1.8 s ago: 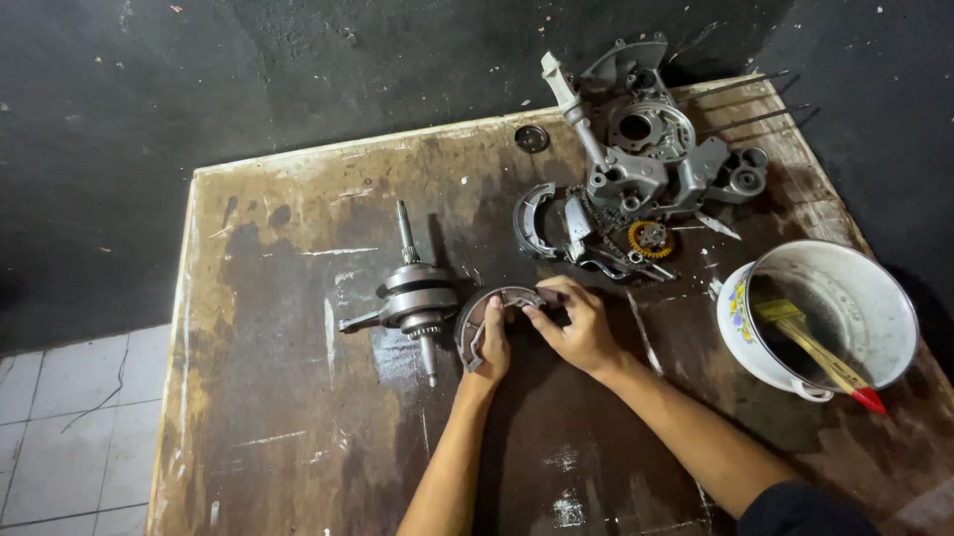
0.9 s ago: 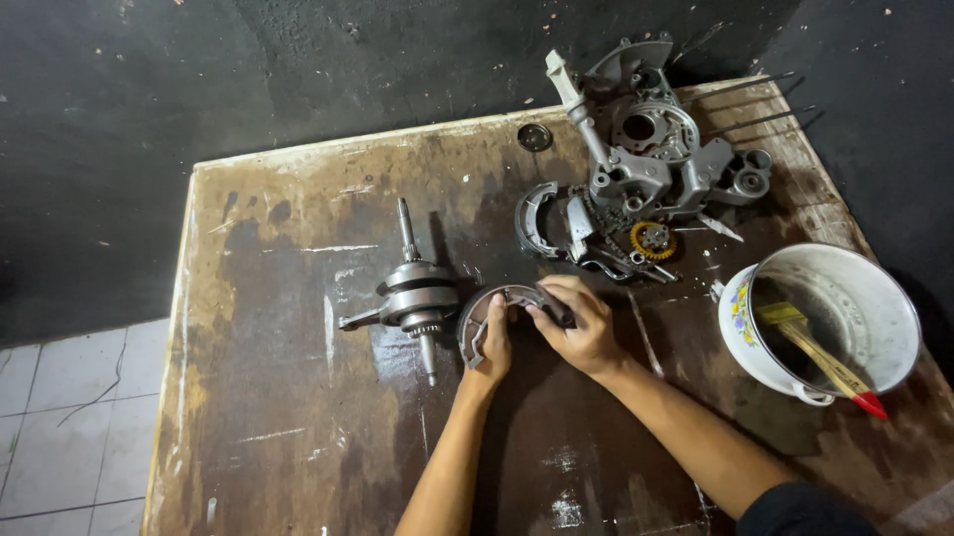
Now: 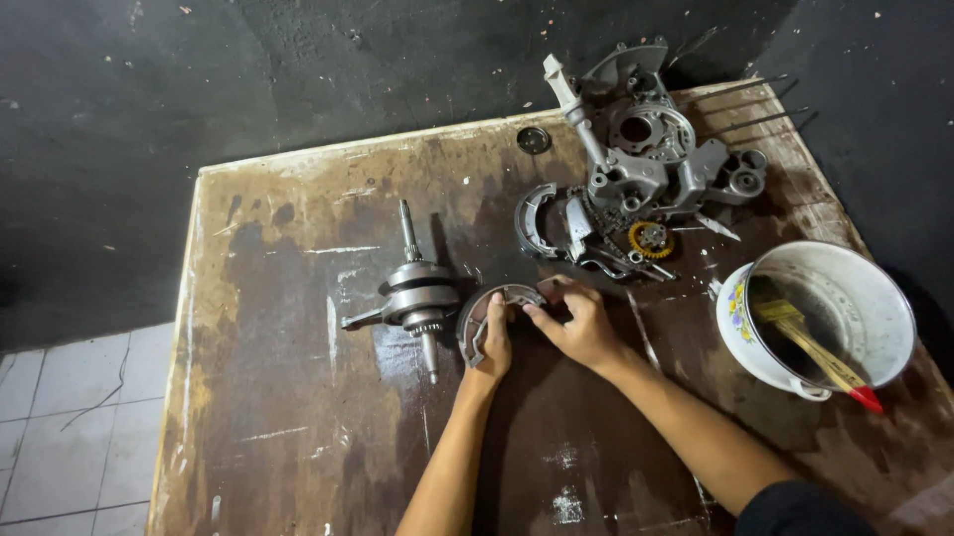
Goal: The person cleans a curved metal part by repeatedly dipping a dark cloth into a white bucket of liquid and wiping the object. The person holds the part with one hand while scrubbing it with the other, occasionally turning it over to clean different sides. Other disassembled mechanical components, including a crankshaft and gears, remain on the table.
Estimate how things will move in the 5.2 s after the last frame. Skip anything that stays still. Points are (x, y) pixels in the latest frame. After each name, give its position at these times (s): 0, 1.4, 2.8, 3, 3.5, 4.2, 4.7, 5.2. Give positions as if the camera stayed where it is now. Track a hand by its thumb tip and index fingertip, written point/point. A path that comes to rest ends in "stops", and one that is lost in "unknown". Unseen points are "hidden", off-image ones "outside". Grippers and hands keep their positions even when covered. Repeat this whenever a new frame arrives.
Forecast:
curved metal brake shoe: (484, 307) (487, 322) (497, 329) (497, 326) (510, 335) (501, 338) (507, 346) (510, 348)
dark reddish abrasive cloth: (553, 296) hidden outside (873, 297) (867, 285) (542, 297) (533, 323) (536, 308)
left hand: (496, 297)/(512, 305) (509, 308)/(504, 301) (518, 311)/(510, 307) (519, 310)/(509, 304) (529, 321)/(519, 308) (525, 321)/(515, 301) (520, 330)/(516, 311) (525, 339)/(515, 317)
right hand: (530, 308)/(542, 295) (803, 340)/(793, 321) (911, 293)/(950, 278) (854, 307)/(879, 298) (845, 298)/(871, 290) (533, 331)/(517, 305) (548, 336)/(534, 311) (546, 332)/(543, 298)

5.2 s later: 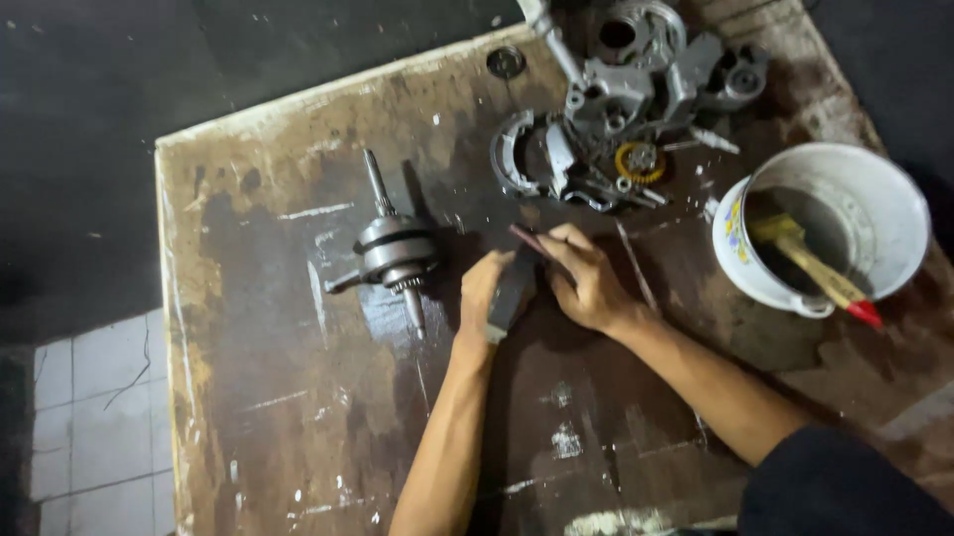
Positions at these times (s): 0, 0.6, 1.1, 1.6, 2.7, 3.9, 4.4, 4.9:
curved metal brake shoe: (511, 290) (505, 301) (509, 300) (506, 298) (504, 310) stops
dark reddish abrasive cloth: (535, 246) (534, 263) (539, 259) (541, 255) (524, 265) stops
left hand: (527, 280)/(514, 258) (525, 281)/(511, 277) (538, 287)/(521, 284) (534, 278)/(519, 276) (536, 294)/(523, 284) (537, 298)/(521, 281) (537, 296)/(519, 280) (537, 297)/(514, 285)
right hand: (549, 270)/(541, 234) (546, 274)/(529, 253) (534, 281)/(533, 243) (543, 274)/(537, 243) (540, 282)/(522, 257) (536, 285)/(526, 260) (537, 288)/(520, 260) (535, 285)/(530, 261)

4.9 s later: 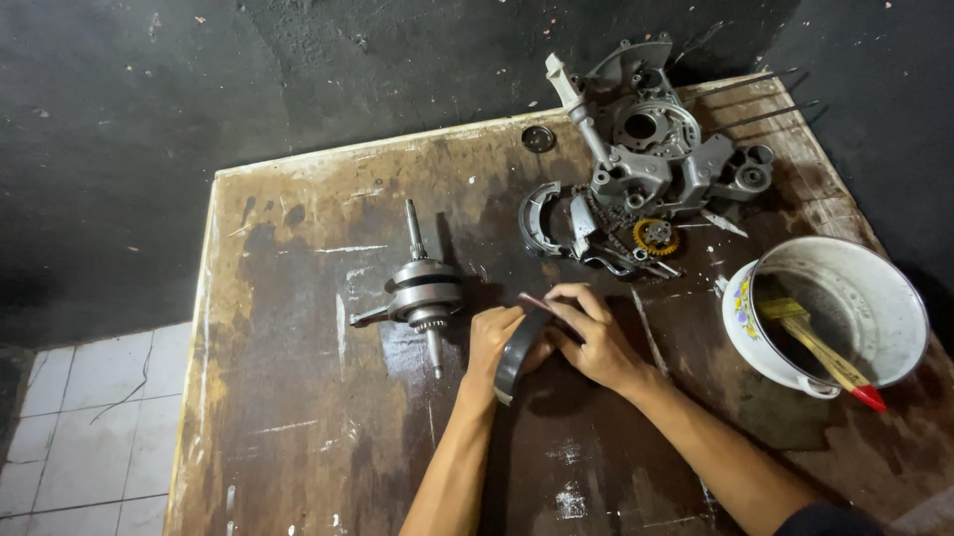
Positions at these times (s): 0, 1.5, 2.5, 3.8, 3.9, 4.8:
right hand: (552, 331)/(550, 308) (557, 332)/(556, 312) (553, 333)/(563, 323) (550, 331)/(545, 311) (551, 332)/(555, 317) (554, 330)/(564, 317)

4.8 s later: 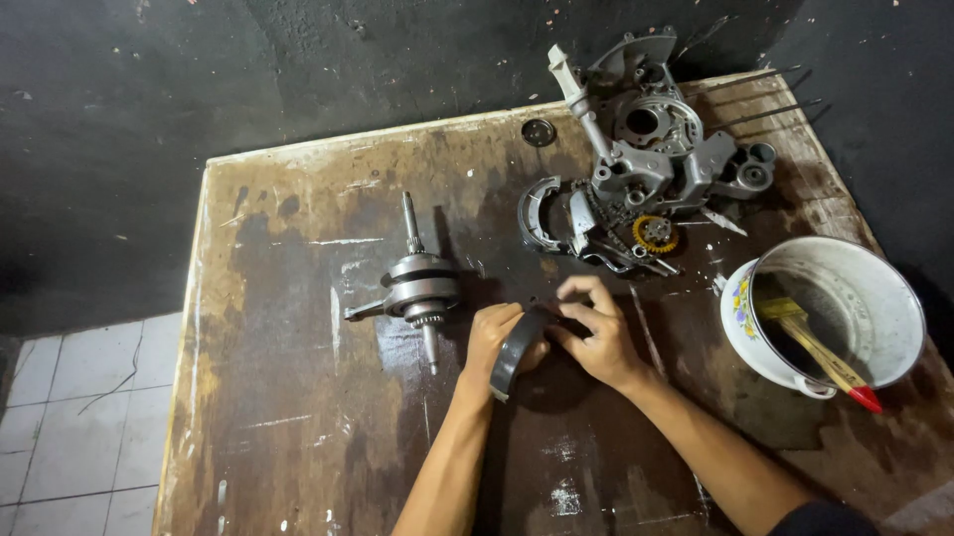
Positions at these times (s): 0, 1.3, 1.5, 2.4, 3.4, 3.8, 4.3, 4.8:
right hand: (553, 327)/(563, 314) (551, 331)/(550, 313) (555, 326)/(565, 313) (551, 328)/(542, 301) (568, 321)/(560, 311) (561, 325)/(553, 306) (557, 325)/(557, 312) (554, 328)/(541, 303)

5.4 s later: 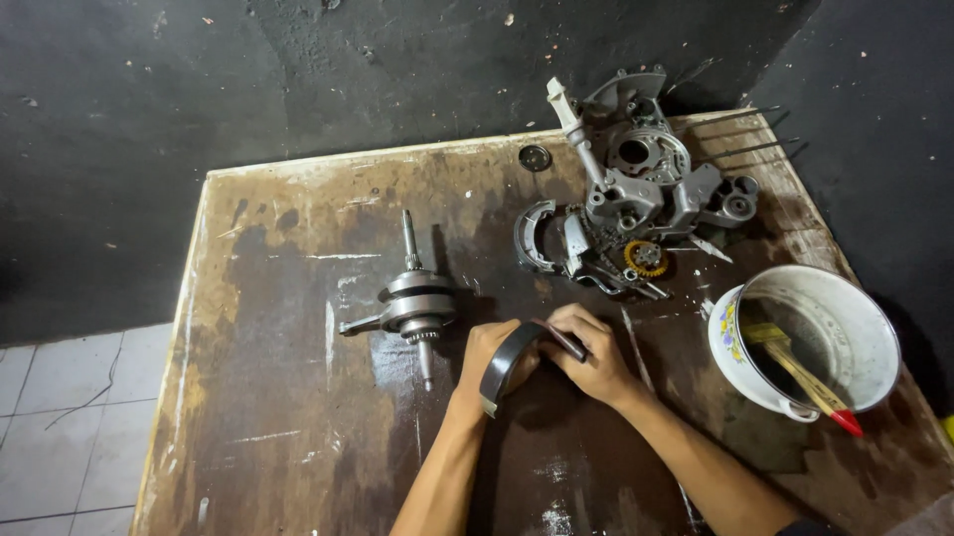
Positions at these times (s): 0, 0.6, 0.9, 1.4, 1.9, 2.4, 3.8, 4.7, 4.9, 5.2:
curved metal brake shoe: (507, 360) (506, 361) (506, 361) (508, 360) (505, 358) (514, 354) (507, 337) (497, 325) stops
dark reddish abrasive cloth: (563, 341) (559, 338) (556, 337) (560, 340) (562, 337) (556, 324) (648, 298) (780, 372) (797, 362) (828, 343)
left hand: (534, 356)/(530, 343) (533, 353)/(529, 343) (537, 354)/(534, 340) (539, 354)/(531, 343) (537, 349)/(528, 343) (540, 343)/(530, 337) (504, 348)/(509, 343) (490, 308)/(502, 312) (489, 309)/(501, 313) (479, 308)/(497, 318)
right hand: (549, 344)/(552, 328) (548, 345)/(545, 329) (546, 348)/(538, 326) (550, 345)/(554, 327) (550, 344)/(552, 322) (557, 336)/(551, 312) (642, 309)/(634, 295) (801, 392)/(780, 373) (793, 381)/(784, 360) (834, 360)/(843, 345)

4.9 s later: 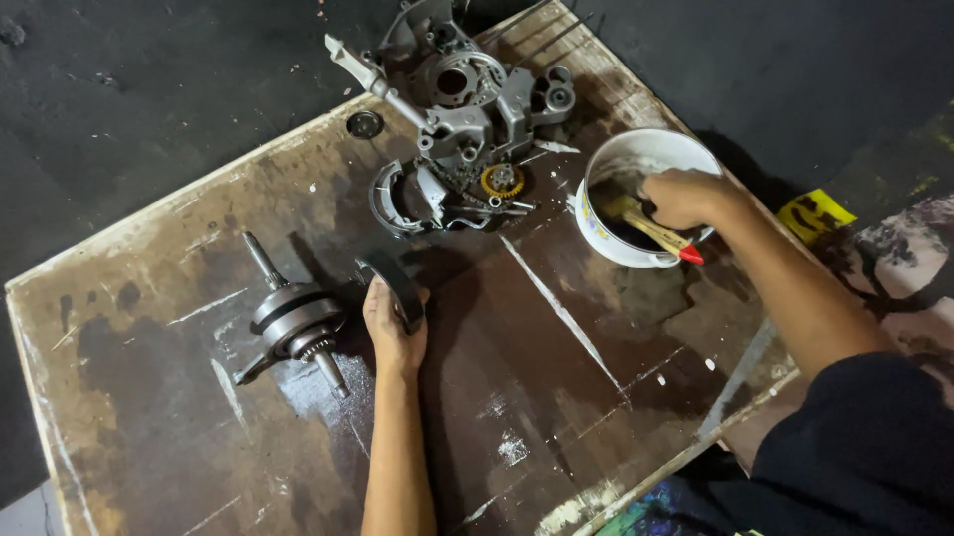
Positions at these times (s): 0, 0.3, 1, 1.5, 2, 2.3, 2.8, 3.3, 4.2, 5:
curved metal brake shoe: (394, 287) (398, 289) (408, 288) (399, 289) (371, 310) (372, 296) (393, 292) (391, 282) (406, 283) (406, 283)
dark reddish abrasive cloth: (656, 196) (668, 168) (666, 146) (643, 121) (401, 304) (401, 285) (408, 278) (424, 280) (459, 242) (479, 217)
curved metal brake shoe: (383, 199) (383, 199) (383, 199) (383, 199) (383, 199) (383, 199) (383, 199) (383, 199) (392, 201) (417, 278)
left hand: (383, 278)/(397, 277) (375, 283)/(396, 283) (382, 283)/(403, 293) (390, 283)/(415, 272) (386, 281)/(406, 271) (402, 284)/(421, 280) (427, 301)/(442, 308) (401, 285)/(421, 278) (402, 219)/(393, 218) (402, 260)/(415, 250)
right hand: (660, 213)/(648, 200) (678, 180)/(679, 165) (676, 165)/(679, 125) (633, 148)/(644, 134) (421, 321)/(396, 297) (424, 336)/(400, 289) (442, 326)/(411, 279) (438, 304)/(430, 279) (462, 256)/(463, 241) (484, 222)/(476, 203)

